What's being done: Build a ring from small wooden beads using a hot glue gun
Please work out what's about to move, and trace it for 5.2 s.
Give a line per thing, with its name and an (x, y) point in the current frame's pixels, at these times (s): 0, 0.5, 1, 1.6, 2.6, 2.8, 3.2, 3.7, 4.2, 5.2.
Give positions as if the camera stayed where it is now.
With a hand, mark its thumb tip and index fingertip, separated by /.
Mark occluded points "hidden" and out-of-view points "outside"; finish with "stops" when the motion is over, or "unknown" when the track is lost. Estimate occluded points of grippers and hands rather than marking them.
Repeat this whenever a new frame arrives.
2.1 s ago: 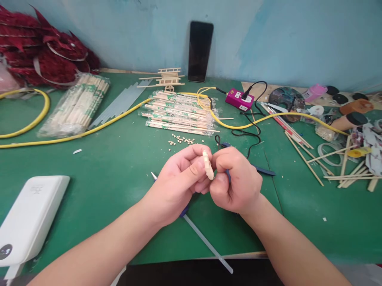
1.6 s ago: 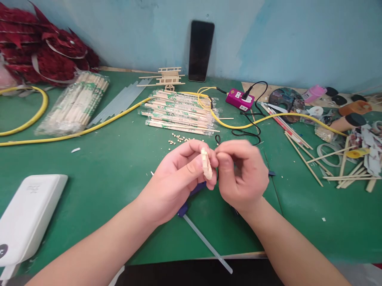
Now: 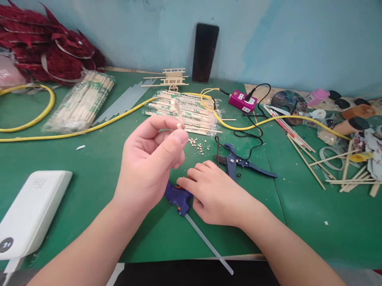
open ring of wooden beads: (177, 113) (107, 82) (136, 101) (197, 135) (197, 133) stops
blue hot glue gun: (180, 198) (201, 166) (244, 134) (254, 154) (252, 156) (254, 157) (254, 157) stops
left hand: (188, 129)/(180, 132) (109, 92)/(114, 99) (156, 111)/(148, 115) (204, 149)/(197, 152) (197, 154)/(195, 152) (198, 154)/(196, 152) (199, 154)/(195, 152) (197, 152)/(195, 152) stops
right hand: (195, 196)/(181, 189) (211, 179)/(200, 166) (242, 157)/(228, 138) (243, 170)/(230, 169) (242, 180)/(231, 173) (242, 181)/(231, 173) (243, 182)/(239, 176) (243, 176)/(240, 177) stops

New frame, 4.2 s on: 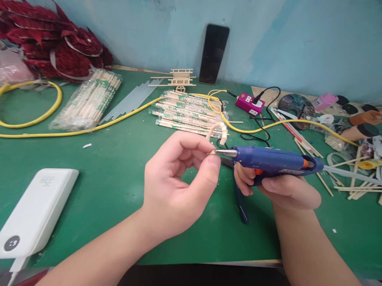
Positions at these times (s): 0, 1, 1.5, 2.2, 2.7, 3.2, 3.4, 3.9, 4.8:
open ring of wooden beads: (217, 137) (217, 135) (215, 134) (71, 60) (74, 62) (108, 72) (122, 77) (151, 90) (221, 156)
blue hot glue gun: (272, 162) (274, 162) (274, 162) (192, 196) (185, 206) (194, 207) stops
left hand: (214, 155)/(214, 155) (216, 154)/(212, 155) (214, 155)/(214, 155) (121, 89)/(101, 95) (117, 86)/(107, 101) (123, 86)/(118, 92) (125, 88)/(120, 91) (142, 97)/(142, 99) (212, 149)/(220, 149)
right hand: (261, 182)/(253, 181) (261, 180)/(255, 181) (260, 182)/(253, 182) (203, 190)/(194, 188) (207, 209)/(188, 203) (196, 141)/(193, 142) (193, 140)/(193, 144) (192, 138)/(193, 139) (230, 142)/(234, 142)

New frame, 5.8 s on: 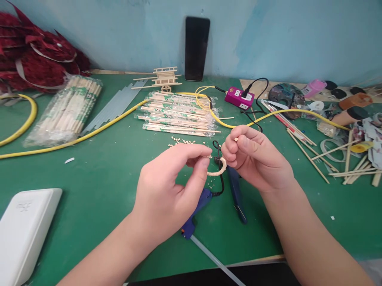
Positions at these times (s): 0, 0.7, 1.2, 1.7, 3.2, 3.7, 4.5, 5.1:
small wooden bead: (236, 139) (226, 149) (220, 152) (215, 152) (214, 158) (214, 159) stops
left hand: (202, 160)/(210, 157) (202, 159)/(210, 156) (202, 158)/(209, 154) (200, 157)/(209, 155) (204, 163)/(219, 160) (205, 162)/(215, 161) stops
right hand: (236, 137)/(235, 137) (222, 149)/(226, 146) (216, 155)/(222, 146) (212, 154)/(213, 153) (205, 169)/(214, 159) (204, 171)/(216, 157) (205, 175)/(218, 157) (206, 174)/(219, 157)

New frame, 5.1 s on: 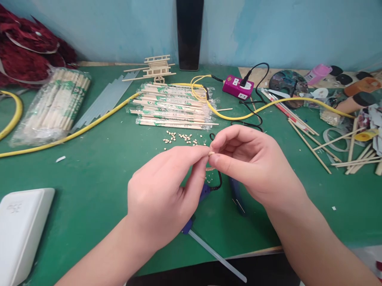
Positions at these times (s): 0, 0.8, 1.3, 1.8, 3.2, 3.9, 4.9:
right hand: (200, 168)/(214, 150) (206, 162)/(214, 144) (209, 156)/(217, 147) (209, 157)/(217, 149) (223, 142)/(227, 141) (275, 93)/(275, 107) (236, 129)/(236, 128)

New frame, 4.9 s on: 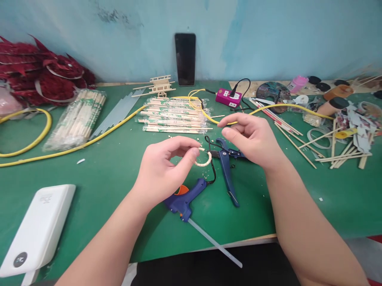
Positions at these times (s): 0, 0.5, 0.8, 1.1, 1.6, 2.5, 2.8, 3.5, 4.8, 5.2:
open ring of wooden beads: (203, 157) (202, 156) (198, 153) (201, 153) (200, 153) (200, 149) (201, 153) (202, 154) (202, 150) (204, 148)
left hand: (198, 152)/(201, 150) (198, 149)/(198, 147) (195, 147)/(195, 145) (197, 147)/(197, 146) (195, 146)/(196, 144) (195, 153)/(195, 140) (198, 152)/(198, 144) (195, 150)/(198, 153) (197, 147)/(199, 150) (200, 148)/(201, 147)
right hand: (221, 129)/(222, 129) (221, 131)/(215, 123) (230, 126)/(227, 136) (248, 114)/(232, 135) (283, 124)/(214, 139) (205, 150)/(207, 154) (208, 152)/(209, 157) (206, 154)/(206, 158) (208, 153)/(203, 153) (210, 151)/(205, 151)

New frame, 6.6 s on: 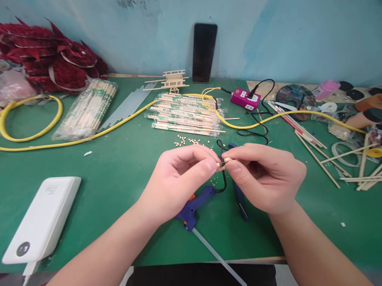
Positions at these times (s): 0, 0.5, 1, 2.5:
open ring of wooden beads: (221, 164) (219, 166) (218, 166) (196, 140)
left hand: (220, 159)/(220, 176) (219, 161)/(215, 178) (212, 147)/(219, 171) (198, 133)/(194, 135)
right hand: (225, 162)/(221, 164) (224, 163)/(220, 165) (226, 159)/(225, 164) (239, 128)/(230, 142)

